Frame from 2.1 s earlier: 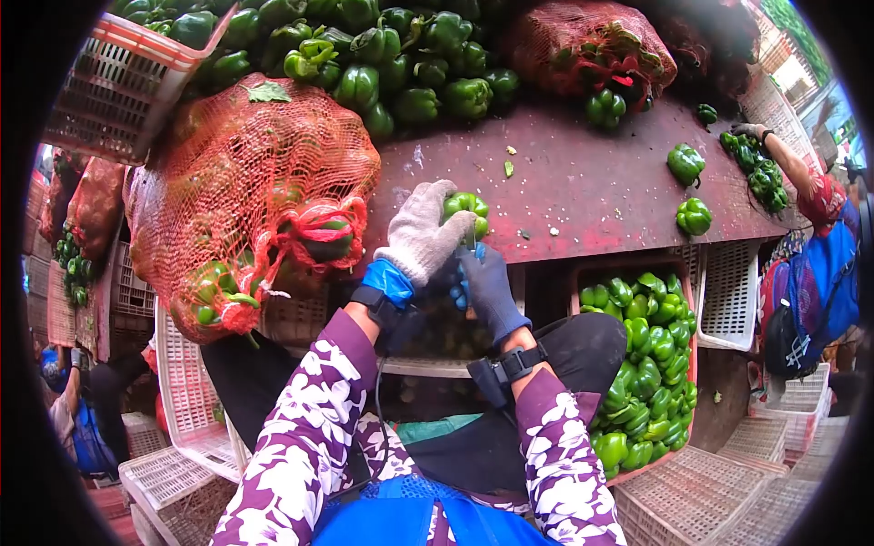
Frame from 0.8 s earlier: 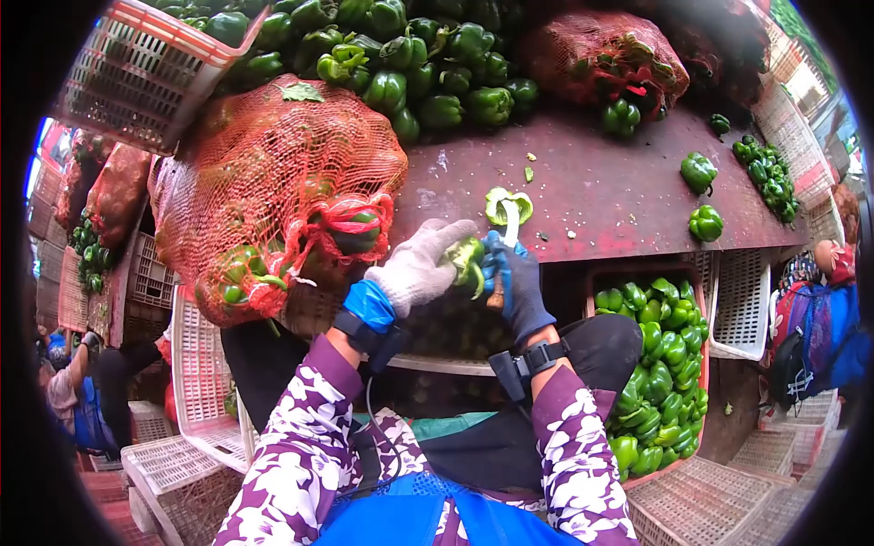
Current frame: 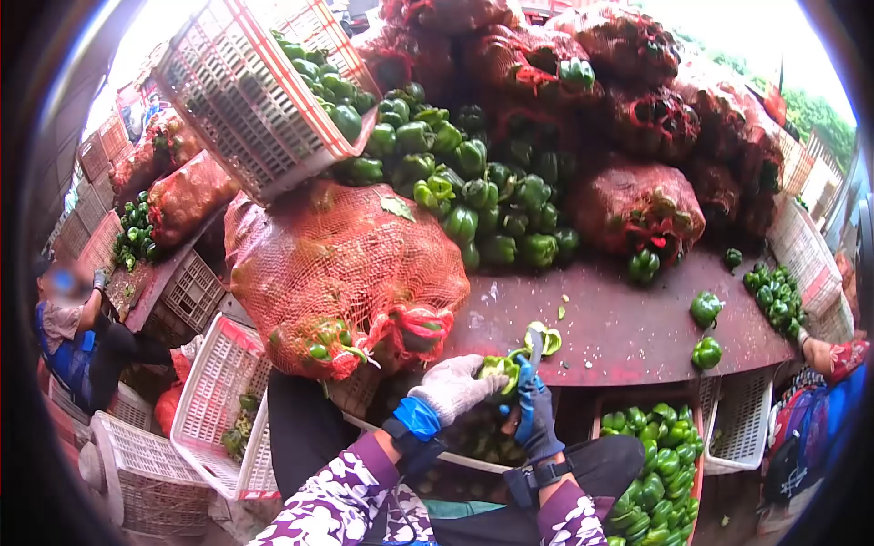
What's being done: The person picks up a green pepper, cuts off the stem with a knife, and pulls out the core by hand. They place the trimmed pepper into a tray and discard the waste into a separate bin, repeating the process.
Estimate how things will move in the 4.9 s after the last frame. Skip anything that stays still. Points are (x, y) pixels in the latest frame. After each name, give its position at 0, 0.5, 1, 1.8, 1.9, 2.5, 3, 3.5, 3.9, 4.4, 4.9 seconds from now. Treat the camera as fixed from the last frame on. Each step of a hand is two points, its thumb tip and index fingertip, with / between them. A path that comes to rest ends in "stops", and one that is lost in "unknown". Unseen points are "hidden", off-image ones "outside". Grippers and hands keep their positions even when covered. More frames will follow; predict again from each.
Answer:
curved knife with wooden handle: (531, 363) (520, 373) (512, 374) (473, 397) (462, 397) (480, 403) (489, 410) (516, 426) (517, 427) (521, 429) (549, 406)
green bell pepper: (500, 373) (490, 391) (483, 391) (457, 403) (450, 406) (457, 418) (454, 430) (476, 441) (481, 433) (481, 437) (498, 410)
left hand: (500, 382)/(489, 367) (496, 387)/(488, 370) (480, 390)/(476, 372) (469, 398)/(473, 411) (463, 395)/(471, 409) (460, 419)/(465, 422) (445, 422)/(452, 426) (466, 437)/(474, 432) (483, 465)/(487, 444) (478, 447)/(483, 436) (465, 386)/(472, 381)
right hand: (527, 366)/(514, 359) (514, 370)/(495, 380) (485, 399)/(482, 389) (416, 389)/(410, 384) (402, 390)/(399, 384) (433, 413)/(430, 394) (466, 444)/(456, 404) (490, 449)/(481, 412) (486, 446)/(483, 407) (503, 443)/(483, 410) (506, 420)/(509, 399)

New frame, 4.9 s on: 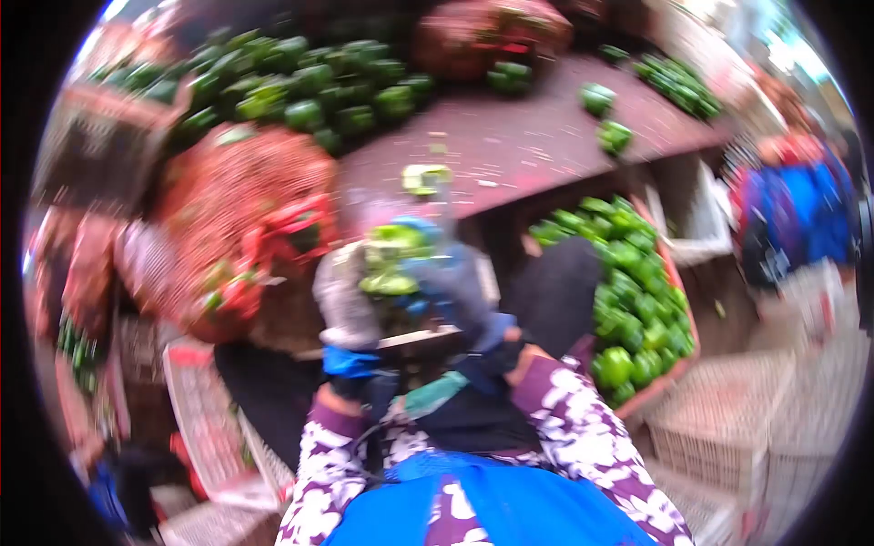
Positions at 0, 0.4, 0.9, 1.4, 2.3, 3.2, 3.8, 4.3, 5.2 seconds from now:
curved knife with wooden handle: (445, 229) (689, 292) (667, 311) (685, 283) (461, 248) (440, 160) hidden hidden (706, 273)
green bell pepper: (397, 259) (637, 278) hidden hidden hidden hidden hidden hidden hidden
cut pepper end piece: (425, 179) (425, 179) (425, 179) (425, 179) (425, 179) (423, 183) (564, 163) (667, 272) hidden
pale pepper core: hidden (391, 280) (405, 289) (405, 269) (426, 271) (394, 290) hidden hidden hidden
left hand: (354, 252)/(360, 244) (385, 269)/(389, 269) (401, 277)/(404, 279) (382, 255)/(411, 264) (431, 283)/(431, 289) (387, 303)/(381, 297) (425, 316)/(427, 312) (445, 328)/(445, 324) (422, 103)/(403, 85)
right hand: (406, 263)/(403, 243) (654, 289)/(655, 268) (657, 325)/(672, 309) (662, 295)/(669, 275) (435, 266)/(431, 252) (432, 173)/(435, 164) (575, 172)/(578, 165) (662, 287)/(665, 274) (683, 272)/(684, 265)

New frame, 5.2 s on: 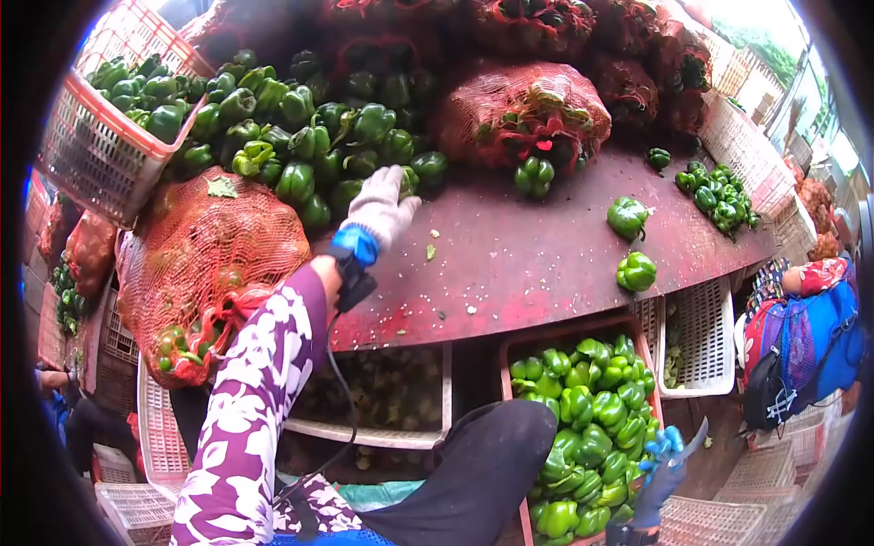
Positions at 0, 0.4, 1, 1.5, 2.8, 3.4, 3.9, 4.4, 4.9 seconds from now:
curved knife with wooden handle: (687, 452) (593, 454) (602, 341) (418, 307) (440, 305) (462, 271) stops
green bell pepper: (402, 182) (406, 186) (409, 278) (414, 284) (404, 307) (379, 313) (405, 318) (370, 340) (380, 390)
left hand: (416, 201)/(400, 173) (415, 199)/(402, 176) (379, 299)/(401, 270) (385, 301)/(377, 272) (377, 298)/(373, 279) (344, 318)/(342, 308) (358, 328)/(371, 294) (329, 362)/(322, 342) (309, 433)/(318, 392)
right hand: (663, 444)/(670, 432) (582, 444)/(577, 428) (554, 361)/(559, 346) (395, 331)/(402, 334) (415, 325)/(417, 328) (442, 300)/(477, 273) (386, 328)/(397, 303) (315, 358)/(299, 344) (340, 405)/(341, 378)

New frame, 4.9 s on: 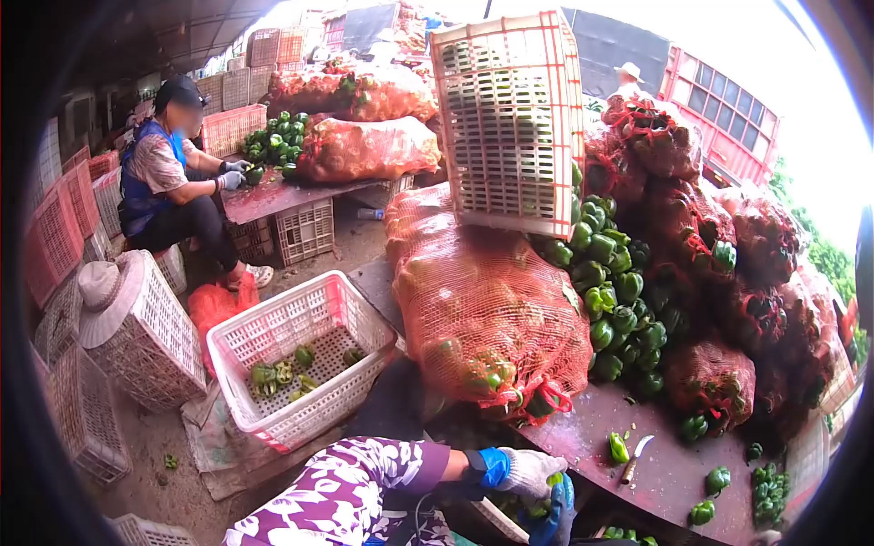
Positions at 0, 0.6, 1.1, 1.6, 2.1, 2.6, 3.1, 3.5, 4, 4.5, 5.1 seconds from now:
green bell pepper: (548, 491) (546, 501) (554, 510) (544, 513) (555, 515) (556, 516) (555, 521) (560, 527) outside outside outside
pale pepper core: hidden hidden hidden hidden hidden hidden hidden (544, 521) (544, 483) (534, 495) (527, 491)
left hand: (545, 492)/(560, 472) (546, 499)/(563, 472) (559, 518)/(569, 493) (539, 518)/(564, 485) (556, 522)/(570, 502) (558, 521)/(573, 495) (558, 530)/(570, 506) (561, 514)/(573, 498) (553, 476)/(556, 465) (539, 489)/(544, 481) (536, 483)/(535, 477)
right hand: (553, 486)/(552, 471) (542, 503)/(559, 479) (561, 518)/(558, 486) (537, 512)/(556, 491) (546, 514)/(565, 498) (558, 519)/(564, 496) (556, 533)/(558, 501) (568, 538)/(569, 503) outside/(610, 542) outside outside

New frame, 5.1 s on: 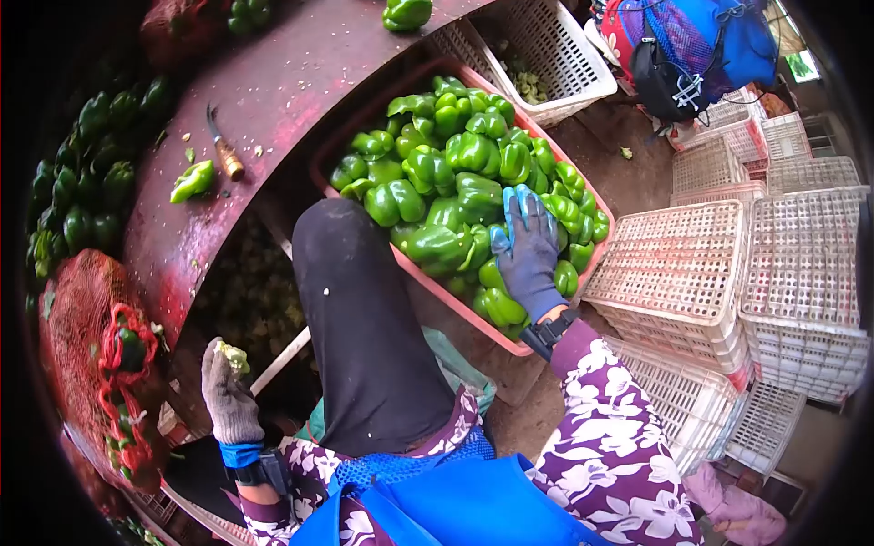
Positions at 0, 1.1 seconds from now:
pale pepper core: (232, 359) (187, 364)
left hand: (217, 356)/(217, 339) (175, 407)/(143, 353)
right hand: (494, 231)/(511, 192) (235, 387)/(207, 339)

